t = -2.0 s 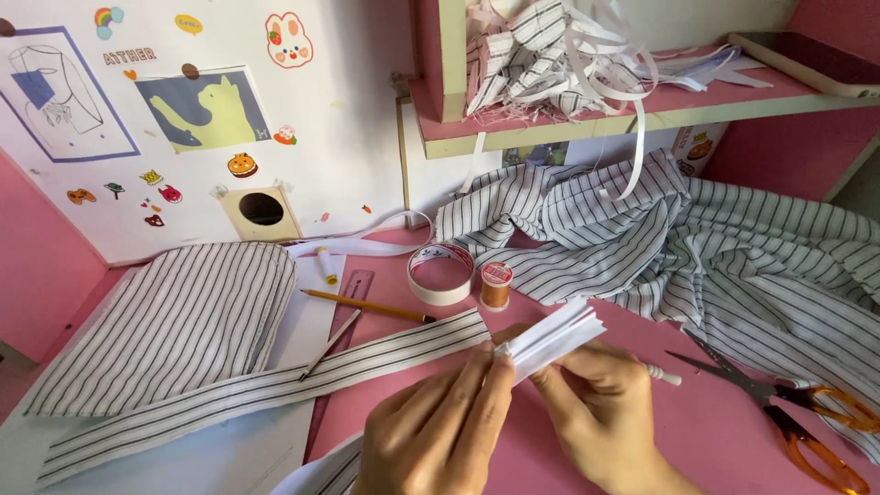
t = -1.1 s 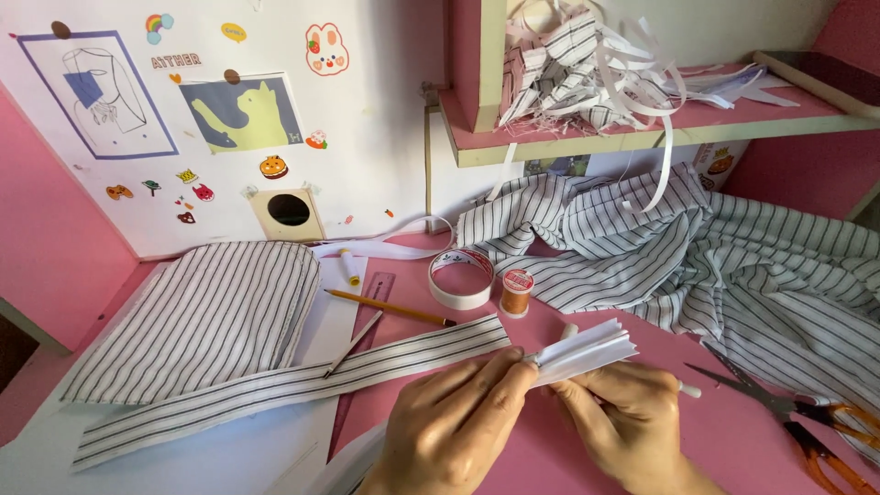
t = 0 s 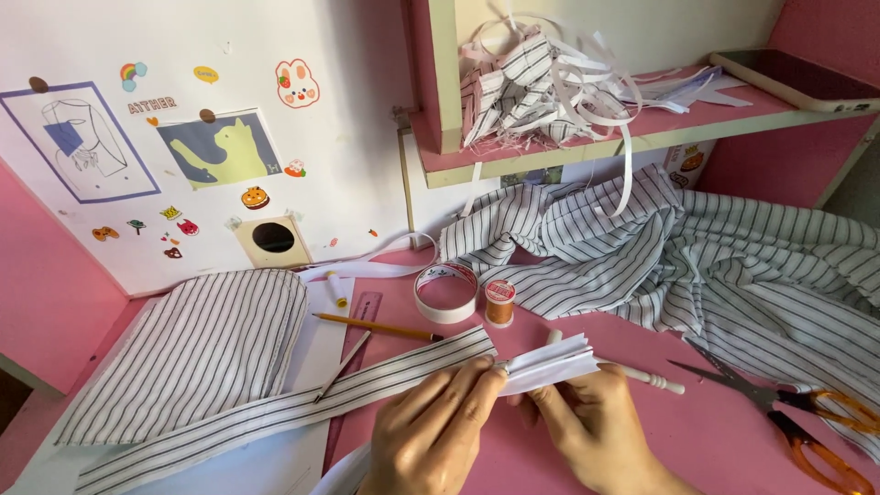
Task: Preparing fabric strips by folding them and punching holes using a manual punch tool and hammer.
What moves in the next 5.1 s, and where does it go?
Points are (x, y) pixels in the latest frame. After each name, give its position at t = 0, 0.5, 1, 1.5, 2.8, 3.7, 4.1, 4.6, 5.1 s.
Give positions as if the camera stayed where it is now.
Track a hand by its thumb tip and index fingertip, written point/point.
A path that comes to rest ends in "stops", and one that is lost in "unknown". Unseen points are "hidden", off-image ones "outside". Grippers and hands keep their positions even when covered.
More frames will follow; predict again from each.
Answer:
striped fabric strip with white zipper: (525, 370) (488, 369) (464, 380) (479, 398) (541, 417) (530, 402) (525, 405) (527, 405) (536, 406)
sewing needle with orange thread: hidden hidden (507, 338) (510, 359) (650, 379) (560, 375) (555, 385) (554, 386) (546, 393)
left hand: (498, 378)/(498, 373) (480, 356)/(485, 360) (465, 350)/(475, 339) (485, 361)/(490, 363) (530, 403)/(543, 396) (555, 419)/(536, 391) (558, 418)/(536, 391) (556, 418)/(537, 391) (547, 419)/(527, 391)
right hand: (524, 377)/(513, 396) (506, 355)/(494, 372) (514, 348)/(506, 353) (515, 365)/(522, 376) (670, 354)/(655, 362) (575, 374)/(560, 374) (576, 379)/(551, 377) (580, 380)/(551, 378) (570, 391)/(554, 385)

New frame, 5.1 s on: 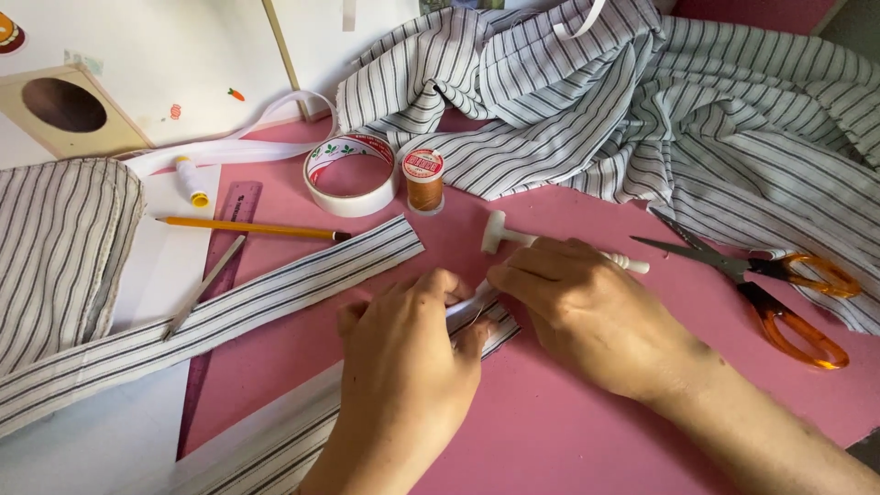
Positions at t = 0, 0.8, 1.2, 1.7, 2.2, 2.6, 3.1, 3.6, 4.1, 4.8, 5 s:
striped fabric strip with white zipper: (470, 316) (469, 359) (465, 359) (458, 352) (475, 266) (543, 230) (554, 230) (547, 229) (484, 281) (540, 264) (537, 263)
sewing needle with orange thread: (483, 300) hidden hidden hidden hidden (549, 298) (526, 275) (515, 266) (549, 211) (588, 240) (567, 237)
left hand: (485, 330)/(459, 297) (481, 311)/(464, 327) (472, 314)/(465, 343) (470, 316)/(469, 319) (494, 276)/(493, 254) (508, 252)/(515, 245) (513, 249)/(532, 236) (505, 237)/(521, 232) (483, 238)/(475, 285) (536, 241)/(511, 181) (545, 240)/(502, 208)
right hand: (514, 294)/(493, 289) (512, 301)/(492, 296) (507, 302)/(488, 300) (511, 297)/(499, 299) (533, 266)/(516, 258) (522, 254)/(497, 232) (522, 250)/(502, 219) (526, 250)/(494, 236) (570, 198)/(555, 208) (611, 234)/(601, 239) (599, 231)/(592, 238)

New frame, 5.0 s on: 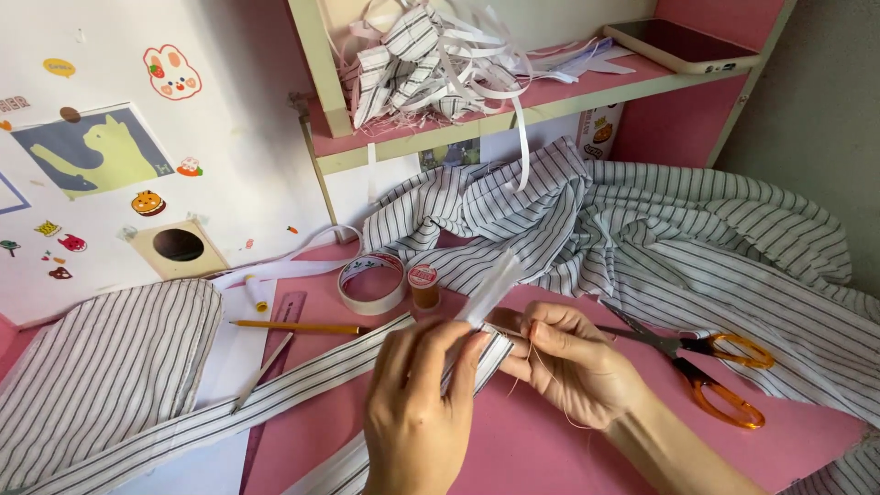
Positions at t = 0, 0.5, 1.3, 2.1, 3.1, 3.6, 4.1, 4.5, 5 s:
striped fabric strip with white zipper: (490, 351) (482, 367) (490, 370) (494, 377) (492, 386) (492, 380) (481, 356) (495, 361) (485, 345)
sewing needle with orange thread: (514, 333) (503, 324) (509, 327) (506, 333) (503, 344) (502, 341) (523, 354) hidden hidden
left hand: (487, 337)/(461, 319) (475, 340)/(480, 364) (488, 341)/(492, 362) (484, 350)/(478, 378) (484, 349)/(463, 394) (486, 344)/(468, 390) (476, 344)/(479, 338) (483, 363)/(481, 342) (483, 365)/(487, 363)
right hand: (534, 329)/(530, 333) (523, 331)/(527, 334) (519, 336)/(526, 340) (515, 343)/(523, 348) (512, 353)/(518, 357) (504, 348)/(512, 354) (504, 348)/(511, 355) (499, 346)/(489, 336) (493, 353)/(479, 340)

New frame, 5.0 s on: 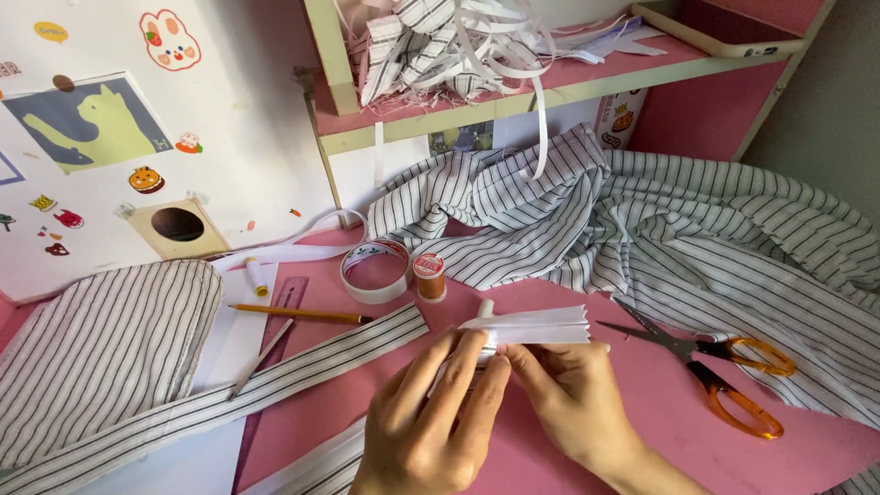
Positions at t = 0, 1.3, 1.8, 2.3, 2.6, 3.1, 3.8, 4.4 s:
striped fabric strip with white zipper: (495, 338) (477, 339) (476, 366) (452, 394) (442, 398) (415, 389) (415, 422) (416, 433)
sewing needle with orange thread: hidden hidden (518, 344) (491, 346) (483, 357) (450, 338) hidden hidden
left hand: (493, 361)/(497, 358) (466, 356)/(469, 369) (448, 337)/(439, 297) (468, 363)/(474, 356) (465, 360)/(469, 361) (446, 343)/(438, 357) (453, 360)/(454, 361) (466, 373)/(459, 373)
right hand: (501, 347)/(487, 333) (491, 341)/(476, 347) (502, 337)/(475, 322) (500, 354)/(482, 344) (490, 359)/(479, 353) (480, 354)/(466, 358) (438, 368)/(441, 363) (459, 359)/(456, 375)

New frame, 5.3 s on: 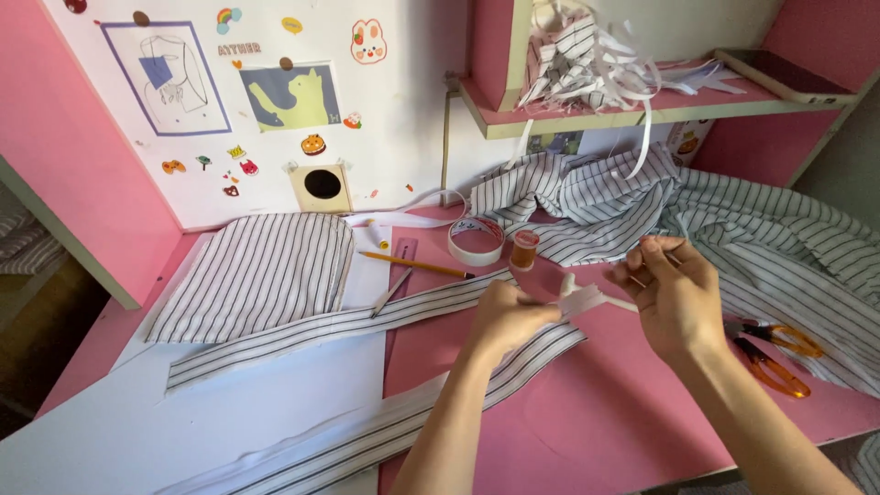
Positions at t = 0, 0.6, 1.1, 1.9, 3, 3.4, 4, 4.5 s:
striped fabric strip with white zipper: (529, 351) (531, 357) (516, 363) (513, 360) (513, 332) (516, 333) (494, 319) (452, 308)
sewing needle with orange thread: (626, 265) (709, 258) (778, 252) (676, 252) (556, 307) (565, 305) (577, 288) (647, 292)
left hand: (564, 319)/(545, 326) (577, 330)/(573, 323) (560, 347)/(552, 332) (558, 342)/(548, 328) (545, 311)/(534, 312) (546, 313)/(543, 314) (522, 291)/(528, 287) (482, 255)/(483, 267)
right hand: (646, 243)/(647, 243) (593, 335)/(592, 329) (767, 256)/(762, 251) (679, 257)/(680, 251) (555, 310)/(551, 319) (562, 307)/(559, 325) (577, 298)/(598, 324) (654, 291)/(666, 277)

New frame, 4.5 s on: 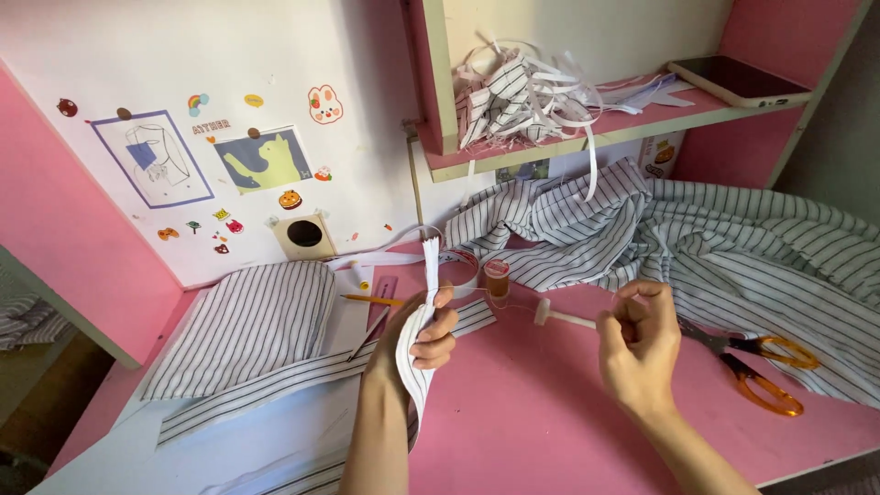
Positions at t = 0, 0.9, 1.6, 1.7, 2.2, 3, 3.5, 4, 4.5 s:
striped fabric strip with white zipper: (410, 351) (491, 375) (437, 354) (438, 351) (440, 343) (448, 348) (444, 346) (441, 349) (442, 357)
sewing needle with orange thread: (602, 319) (534, 328) (481, 281) (473, 274) (539, 230) (459, 317) (469, 305) (451, 314) (460, 328)
left hand: (437, 295)/(438, 307) (516, 349)/(516, 288) (446, 341)/(421, 354) (442, 337)/(422, 353) (440, 327)/(424, 346) (449, 334)/(427, 352) (447, 328)/(434, 347) (447, 329)/(446, 334) (437, 338)/(446, 349)
right hand: (609, 317)/(619, 303) (534, 323)/(530, 319) (499, 351)/(487, 335) (490, 287)/(481, 281) (546, 228)/(538, 231) (464, 316)/(461, 325) (475, 307)/(468, 299) (462, 319)/(457, 319) (468, 332)/(466, 337)

